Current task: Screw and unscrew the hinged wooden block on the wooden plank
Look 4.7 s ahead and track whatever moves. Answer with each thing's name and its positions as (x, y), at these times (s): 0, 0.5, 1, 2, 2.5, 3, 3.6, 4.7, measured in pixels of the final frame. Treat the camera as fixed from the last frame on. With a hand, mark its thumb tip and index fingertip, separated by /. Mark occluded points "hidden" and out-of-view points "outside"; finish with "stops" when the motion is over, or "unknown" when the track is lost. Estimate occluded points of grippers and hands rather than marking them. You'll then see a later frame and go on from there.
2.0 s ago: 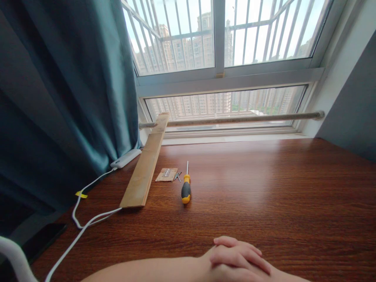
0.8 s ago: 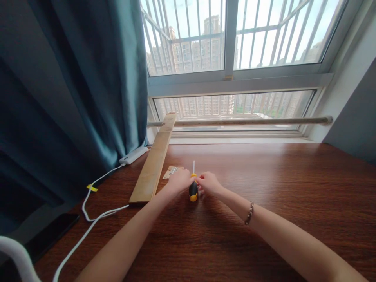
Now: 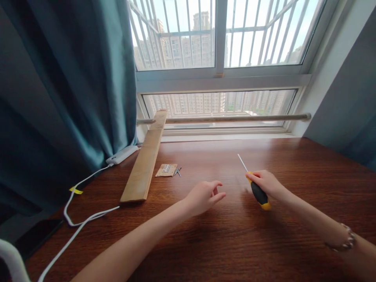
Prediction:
yellow and black screwdriver: (255, 186) (267, 191) (279, 195) stops
small wooden block: (166, 170) (166, 170) (166, 170) (172, 170) (173, 170) (174, 170) (187, 170) (219, 176)
small metal hinge: (166, 168) (166, 168) (168, 168) (170, 170) (170, 170) (172, 170) (184, 170) (217, 174)
bunch of dark screws: (178, 171) (178, 171) (178, 171) (181, 176) (185, 175) (183, 174) (219, 178) hidden
left hand: (226, 195)/(225, 188) (209, 191)/(210, 187) (171, 175)/(176, 167) (176, 177)/(175, 169) (177, 177)/(176, 168) (177, 177)/(178, 167) (190, 178)/(189, 168) (191, 166)/(188, 169)

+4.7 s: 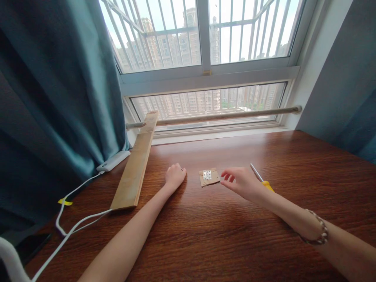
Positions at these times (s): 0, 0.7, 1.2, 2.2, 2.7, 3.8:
left hand: (184, 167)/(181, 171) (211, 179)/(207, 183) (222, 189)/(219, 181) (210, 186)/(206, 169) (210, 183)/(208, 171) (209, 181)/(213, 179)
right hand: (223, 182)/(222, 181) (215, 186)/(214, 193) (225, 175)/(227, 178) (239, 174)/(235, 167) (236, 177)/(230, 173) (229, 192)/(220, 180)

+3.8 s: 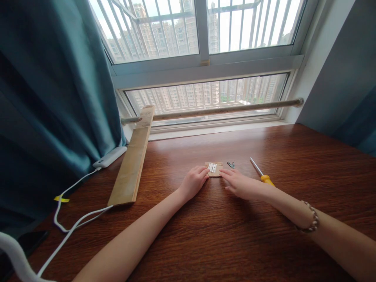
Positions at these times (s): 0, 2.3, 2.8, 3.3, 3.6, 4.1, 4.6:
long wooden plank: (135, 155) (135, 155) (134, 156) (164, 139) (213, 161) (222, 162) (222, 162)
small wooden block: (214, 169) (194, 168) stops
small metal hinge: (212, 168) (193, 166) stops
right hand: (227, 187)/(218, 175) (144, 190)/(147, 187) (131, 197)/(134, 193) (178, 185)/(180, 177) (232, 212)/(229, 202) (245, 209)/(242, 201) (246, 212)/(242, 205)

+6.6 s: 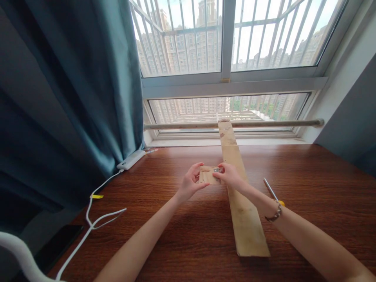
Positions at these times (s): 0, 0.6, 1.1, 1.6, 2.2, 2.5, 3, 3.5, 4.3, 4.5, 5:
small wooden block: (209, 175) (212, 160) (212, 160) (214, 163) stops
small metal hinge: (217, 170) (233, 152) (232, 154) (225, 162) stops
single dark screw: hidden hidden hidden hidden hidden hidden hidden hidden hidden (252, 172) (228, 159)
left hand: (208, 185)/(202, 163) (221, 165)/(220, 162) (218, 162)/(216, 163) (222, 165)/(219, 165) stops
right hand: (214, 173)/(217, 171) (231, 152)/(231, 151) (230, 152)/(230, 152) (225, 161)/(227, 160) (228, 163)/(232, 165) (228, 162)/(233, 166) (228, 162)/(233, 164) (252, 172)/(254, 174) (248, 182)/(249, 182) (252, 169)/(249, 170) (230, 156)/(227, 156)

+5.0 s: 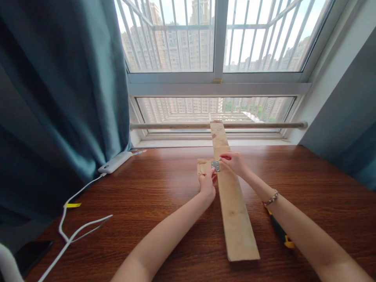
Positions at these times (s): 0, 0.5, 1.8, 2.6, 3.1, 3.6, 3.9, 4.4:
yellow and black screwdriver: (272, 217) (272, 217) (272, 217) (283, 127) (251, 135) (245, 137) (239, 139) (241, 140)
right hand: (222, 158)/(219, 158) (217, 162)/(216, 166) (262, 196)/(260, 186) (282, 141)/(280, 125) (251, 131)/(247, 139) (242, 135)/(243, 144) (234, 146)/(236, 144) (233, 144)/(236, 142)

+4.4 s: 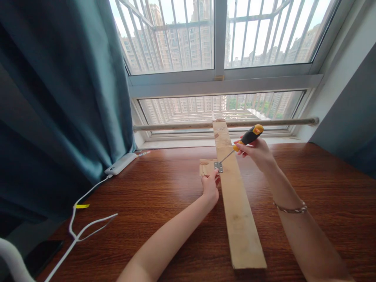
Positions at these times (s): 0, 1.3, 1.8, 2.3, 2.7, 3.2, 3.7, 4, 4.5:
yellow and black screwdriver: (241, 143) (267, 191) (269, 193) (267, 192) (264, 190) stops
single dark screw: hidden hidden hidden hidden hidden (242, 185) (225, 168) (217, 172) (215, 173)
right hand: (236, 145)/(239, 142) (272, 192)/(260, 188) (272, 191)/(261, 188) (273, 191)/(260, 188) (249, 181)/(244, 181) (245, 184)/(241, 186) (230, 166)/(226, 165) (221, 171)/(217, 172) (219, 173)/(213, 175)

